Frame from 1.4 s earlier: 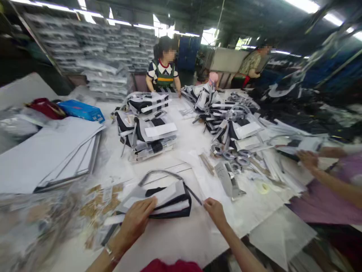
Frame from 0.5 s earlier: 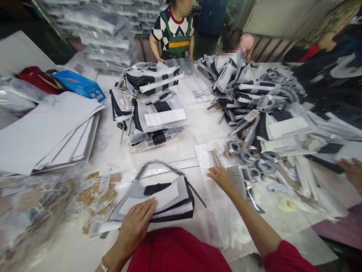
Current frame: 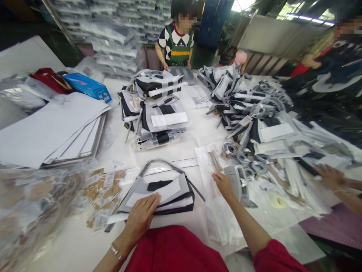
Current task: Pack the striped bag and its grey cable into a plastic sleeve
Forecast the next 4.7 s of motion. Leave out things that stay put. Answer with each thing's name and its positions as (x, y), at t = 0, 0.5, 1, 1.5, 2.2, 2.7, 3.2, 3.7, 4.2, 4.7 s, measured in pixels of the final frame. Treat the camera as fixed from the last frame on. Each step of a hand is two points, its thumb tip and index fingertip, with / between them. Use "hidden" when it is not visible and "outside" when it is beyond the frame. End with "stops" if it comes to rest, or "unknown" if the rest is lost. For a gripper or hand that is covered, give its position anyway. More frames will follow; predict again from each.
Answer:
black handbag with grey strap and white wrapping: (158, 195) (157, 197) (160, 194) (159, 196) hidden hidden (161, 195) (160, 199) (159, 197) (157, 182)
right hand: (213, 175)/(211, 177) (208, 164)/(207, 166) (206, 153)/(206, 153) (221, 171)/(220, 168) (280, 207)/(281, 204) unknown

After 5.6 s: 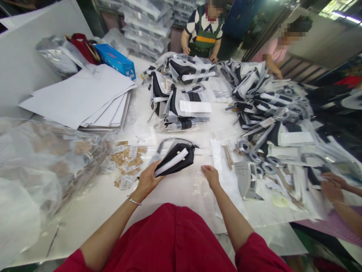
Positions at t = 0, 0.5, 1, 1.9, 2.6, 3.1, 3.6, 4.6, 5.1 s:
black handbag with grey strap and white wrapping: (174, 159) (174, 157) (173, 156) (172, 155) (177, 175) (181, 175) (180, 175) (183, 171) (185, 168)
translucent white wrapping strip: hidden (216, 161) (214, 170) (196, 173) (194, 203) (192, 161) (191, 161) (189, 179) (190, 175)
left hand: (163, 173)/(160, 161) (163, 172)/(160, 160) (163, 171)/(159, 159) (163, 170)/(159, 157) (171, 185)/(179, 179) (179, 187)/(184, 183) (178, 188)/(184, 184) (176, 180)/(185, 175) (180, 177)/(184, 166)
right hand: (202, 166)/(202, 168) (218, 156)/(215, 159) (220, 169)/(221, 173) (185, 191)/(188, 177) (187, 221)/(182, 219) (187, 158)/(188, 159) (186, 158)/(189, 158) (197, 214)/(194, 212) (185, 191)/(189, 186)

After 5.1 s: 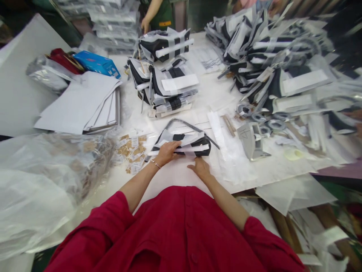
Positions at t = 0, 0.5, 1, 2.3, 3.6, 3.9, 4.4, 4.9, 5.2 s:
translucent white wrapping strip: (191, 150) (193, 150) (192, 144) (192, 144) (185, 140) (189, 138) (193, 149) stops
left hand: (180, 153)/(182, 143) (178, 150)/(180, 141) (181, 154)/(183, 144) (179, 153)/(183, 144) (180, 156)/(186, 153) (180, 155)/(185, 152) (178, 155)/(184, 152) (183, 157)/(187, 152) (184, 157)/(192, 153)
right hand: (190, 165)/(193, 161) (194, 159)/(194, 159) (192, 170)/(193, 170) (188, 168)/(189, 165) (189, 140)/(185, 132) (191, 134)/(188, 133) (194, 155)/(188, 152) (193, 161)/(186, 155) (193, 161)/(187, 154)

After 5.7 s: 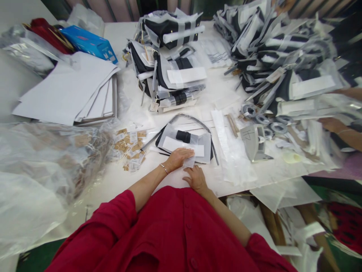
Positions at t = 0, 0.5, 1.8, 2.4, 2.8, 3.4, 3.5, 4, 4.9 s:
translucent white wrapping strip: (190, 157) (192, 151) (193, 146) (192, 147) (191, 150) (192, 148) (192, 147) (192, 150) (192, 151)
right hand: (184, 175)/(185, 172) (188, 175)/(188, 177) (200, 151)/(200, 142) (198, 154)/(196, 149) (194, 158)/(193, 158) (192, 176)/(190, 174) (191, 181)/(188, 175) (191, 174)/(187, 174) (189, 163)/(189, 164)

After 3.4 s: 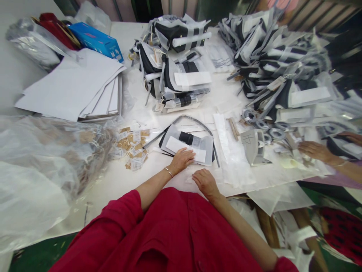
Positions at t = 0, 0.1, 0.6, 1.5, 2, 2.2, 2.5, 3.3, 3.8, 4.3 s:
left hand: (193, 160)/(194, 159) (193, 161)/(194, 159) (193, 161)/(194, 160) (191, 159)/(193, 160) (192, 158)/(192, 146) (192, 155)/(193, 147) (191, 156)/(194, 153) (192, 164)/(197, 158) stops
right hand: (194, 176)/(191, 174) (192, 181)/(189, 176) (193, 174)/(188, 174) (192, 164)/(192, 165) (194, 150)/(194, 153) (194, 150)/(195, 153) (194, 149)/(195, 153) (194, 151)/(194, 153) (264, 159)/(262, 158) (265, 153)/(262, 155)

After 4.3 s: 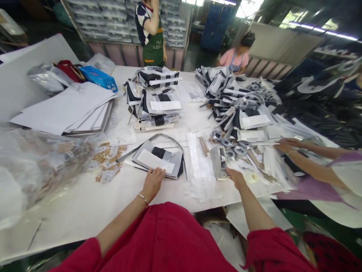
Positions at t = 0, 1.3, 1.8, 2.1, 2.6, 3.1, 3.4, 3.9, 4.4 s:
black handbag with grey strap and white wrapping: (158, 159) (160, 161) (160, 162) (159, 162) (158, 162) (157, 161) (156, 164) (158, 169) (160, 169)
left hand: (157, 178)/(166, 171) (161, 178)/(166, 171) (163, 179)/(166, 171) (163, 178)/(166, 171) (162, 177)/(165, 171) (150, 169)/(153, 167) (141, 169)/(144, 162) (142, 180)/(142, 168) (141, 177)/(143, 170)

